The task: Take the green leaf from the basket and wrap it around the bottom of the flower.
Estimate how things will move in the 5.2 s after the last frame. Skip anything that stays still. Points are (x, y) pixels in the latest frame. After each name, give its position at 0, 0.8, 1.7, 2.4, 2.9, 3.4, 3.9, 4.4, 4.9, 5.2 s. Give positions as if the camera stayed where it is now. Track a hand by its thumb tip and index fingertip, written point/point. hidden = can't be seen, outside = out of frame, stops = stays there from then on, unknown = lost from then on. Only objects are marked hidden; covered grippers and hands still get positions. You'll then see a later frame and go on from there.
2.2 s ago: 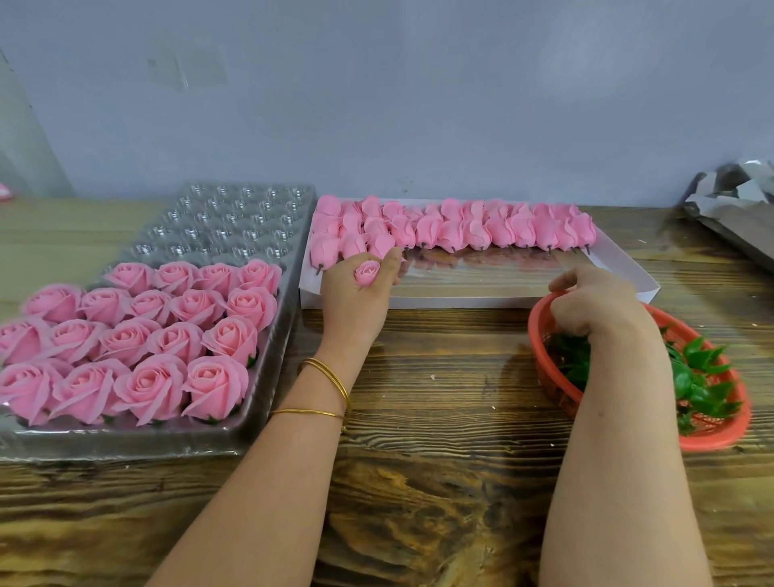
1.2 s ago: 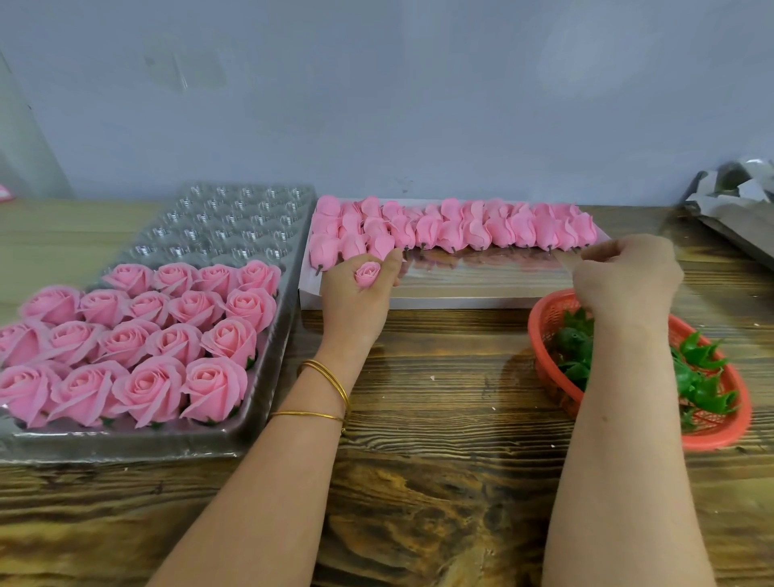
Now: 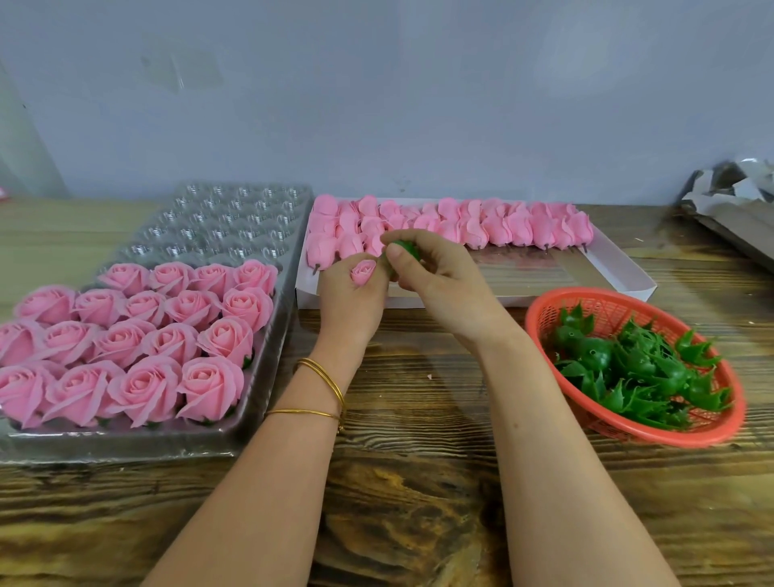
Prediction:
pink artificial rose head: (362, 272) (351, 280) (368, 282) (372, 281) stops
green plastic leaf calyx: (406, 251) (394, 281) (379, 296) (381, 294) (382, 294) (376, 297) stops
left hand: (383, 255)/(390, 284) (349, 233)/(372, 261) (361, 227)/(378, 266) (368, 228)/(385, 270) (371, 228)/(395, 263) (365, 227)/(389, 267) (373, 232)/(403, 252) (374, 232)/(397, 272) (371, 229)/(401, 261) (375, 230)/(407, 257)
right hand: (390, 250)/(381, 240) (388, 296)/(387, 272) (375, 315)/(370, 270) (372, 319)/(378, 281) (370, 316)/(378, 280) (386, 303)/(366, 289) (384, 304)/(373, 283) (380, 302)/(373, 277) (379, 304)/(363, 290) (380, 302)/(364, 290)

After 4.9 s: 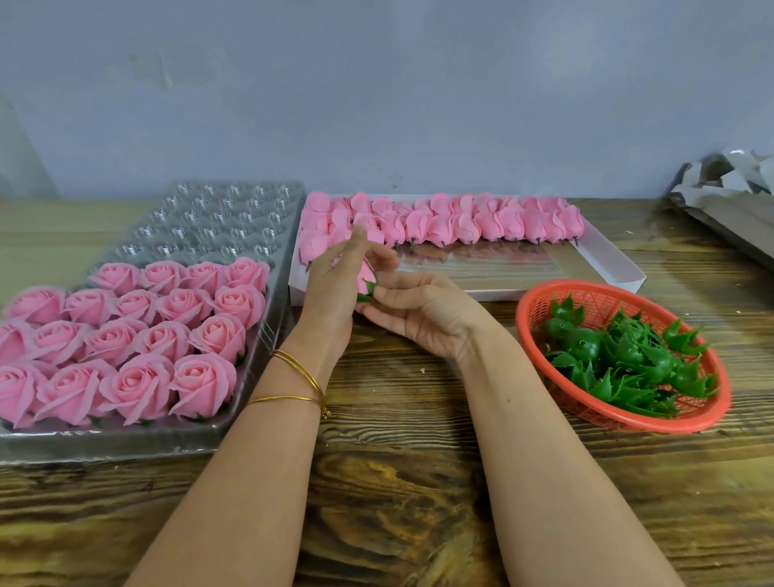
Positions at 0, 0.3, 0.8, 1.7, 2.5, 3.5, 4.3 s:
pink artificial rose head: (365, 275) (367, 276) (367, 275) (367, 274) (367, 274) (364, 274) (374, 251)
left hand: (362, 225)/(392, 257) (366, 226)/(398, 252) (370, 231)/(397, 259) (366, 225)/(399, 253) (366, 229)/(397, 254) (369, 234)/(395, 251) (411, 264)/(404, 252)
right hand: (371, 299)/(355, 285) (372, 297)/(356, 286) (370, 304)/(364, 285) (370, 296)/(356, 282) (368, 302)/(364, 279) (360, 302)/(356, 272) (380, 283)/(373, 256)

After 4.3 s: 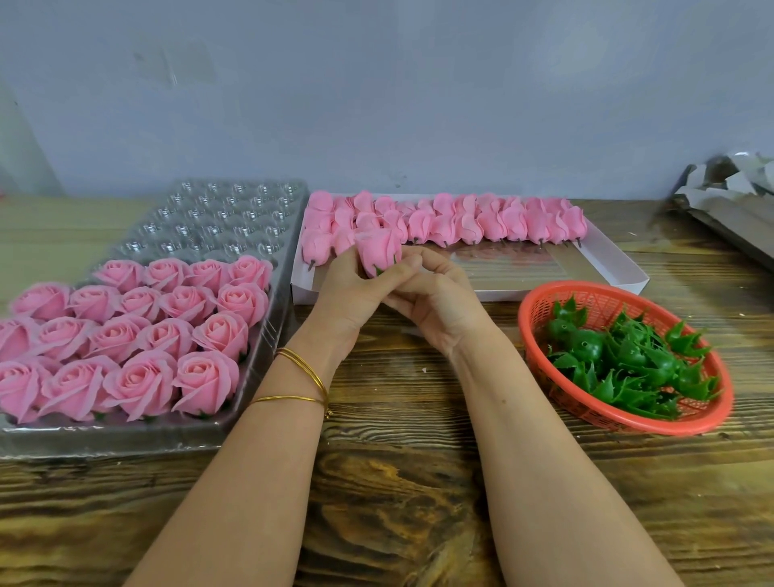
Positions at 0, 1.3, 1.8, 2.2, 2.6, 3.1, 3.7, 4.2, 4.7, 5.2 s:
pink artificial rose head: (377, 251) (360, 259) (374, 270) (381, 276) (368, 275) (368, 267) (388, 274) (395, 287) (396, 274) (376, 268)
left hand: (414, 263)/(407, 252) (407, 251)/(398, 264) (405, 262)/(402, 274) (403, 272)/(406, 287) (387, 264)/(397, 277) (375, 266)/(388, 277) (422, 297)/(419, 300) (428, 323)/(412, 311) (415, 315)/(403, 302) (414, 279)/(411, 285)
right hand: (383, 282)/(376, 255) (387, 291)/(378, 264) (386, 251)/(379, 257) (383, 247)/(373, 250) (361, 255)/(358, 286) (345, 269)/(349, 245) (398, 226)/(375, 242) (381, 258)/(362, 271) (373, 278)/(353, 269) (363, 263)/(346, 245)

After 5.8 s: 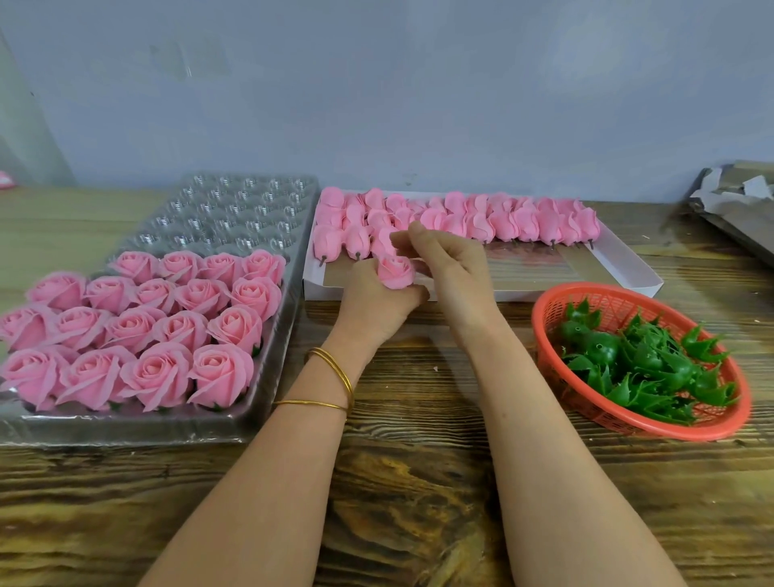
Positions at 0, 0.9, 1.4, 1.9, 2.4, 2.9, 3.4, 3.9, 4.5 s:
left hand: (429, 282)/(437, 263) (404, 264)/(414, 279) (396, 259)/(413, 277) (411, 271)/(412, 284) (422, 274)/(416, 281) (394, 254)/(408, 264) (380, 253)/(395, 253) (436, 322)/(419, 305) (427, 324)/(427, 306)
right hand: (411, 226)/(390, 238) (359, 258)/(358, 248) (363, 269)/(360, 264) (381, 292)/(364, 260) (399, 244)/(393, 225) (360, 255)/(359, 244) (352, 269)/(362, 251) (411, 220)/(380, 244) (398, 223)/(351, 262)

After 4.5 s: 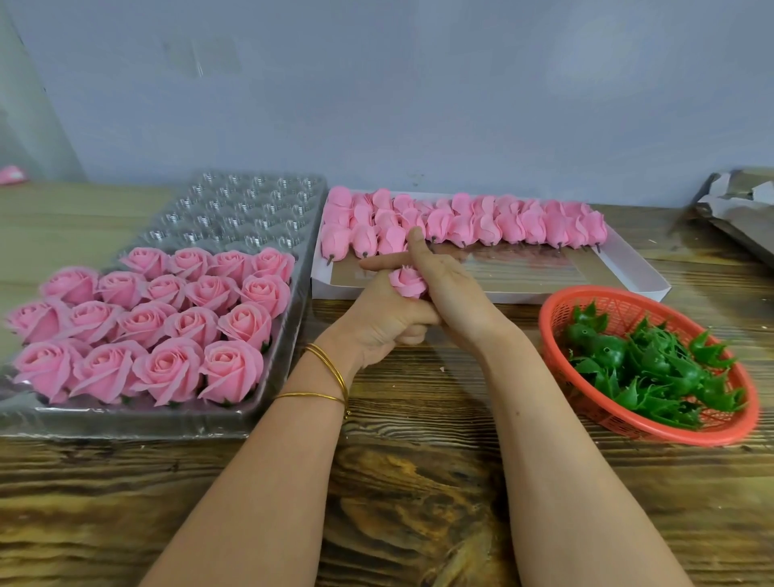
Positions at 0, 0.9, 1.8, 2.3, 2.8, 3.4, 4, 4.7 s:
pink artificial rose head: (409, 281) (410, 278) (412, 274) (402, 269) (387, 273) (386, 265) (369, 262) (379, 263)
left hand: (434, 325)/(435, 307) (436, 317)/(430, 301) (427, 310)/(431, 290) (422, 269)/(425, 279) (409, 267)/(417, 278) (390, 263)/(403, 277) (382, 253)/(397, 273) (379, 259)/(394, 275)
right hand: (408, 223)/(361, 262) (411, 250)/(382, 261) (382, 276)/(379, 256) (371, 272)/(364, 251) (380, 252)/(370, 258) (360, 267)/(366, 242) (373, 247)/(366, 237) (355, 260)/(358, 278)

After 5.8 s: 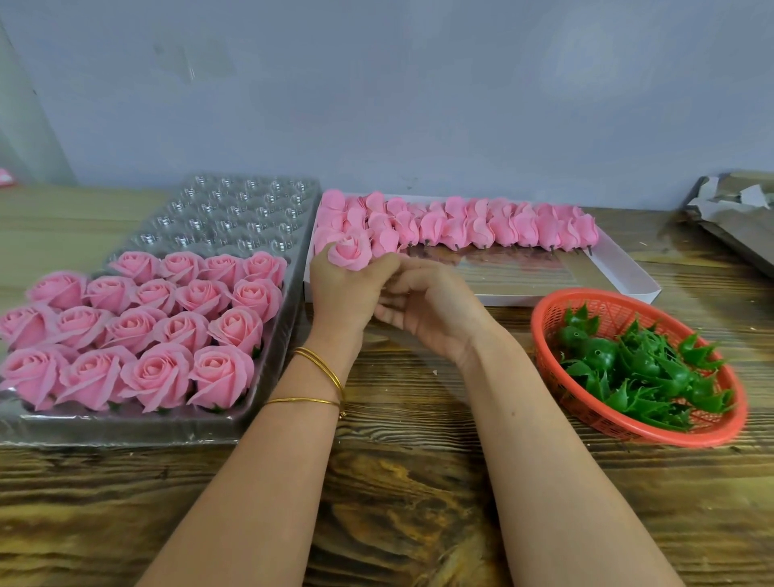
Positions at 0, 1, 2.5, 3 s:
pink artificial rose head: (351, 252) (379, 261) (381, 263) (384, 256)
left hand: (397, 262)/(380, 261) (423, 272)/(399, 261) (389, 256)/(379, 262) (388, 255)/(378, 263)
right hand: (383, 293)/(366, 274) (379, 302)/(362, 274) (376, 306)/(368, 280) (376, 301)/(386, 280)

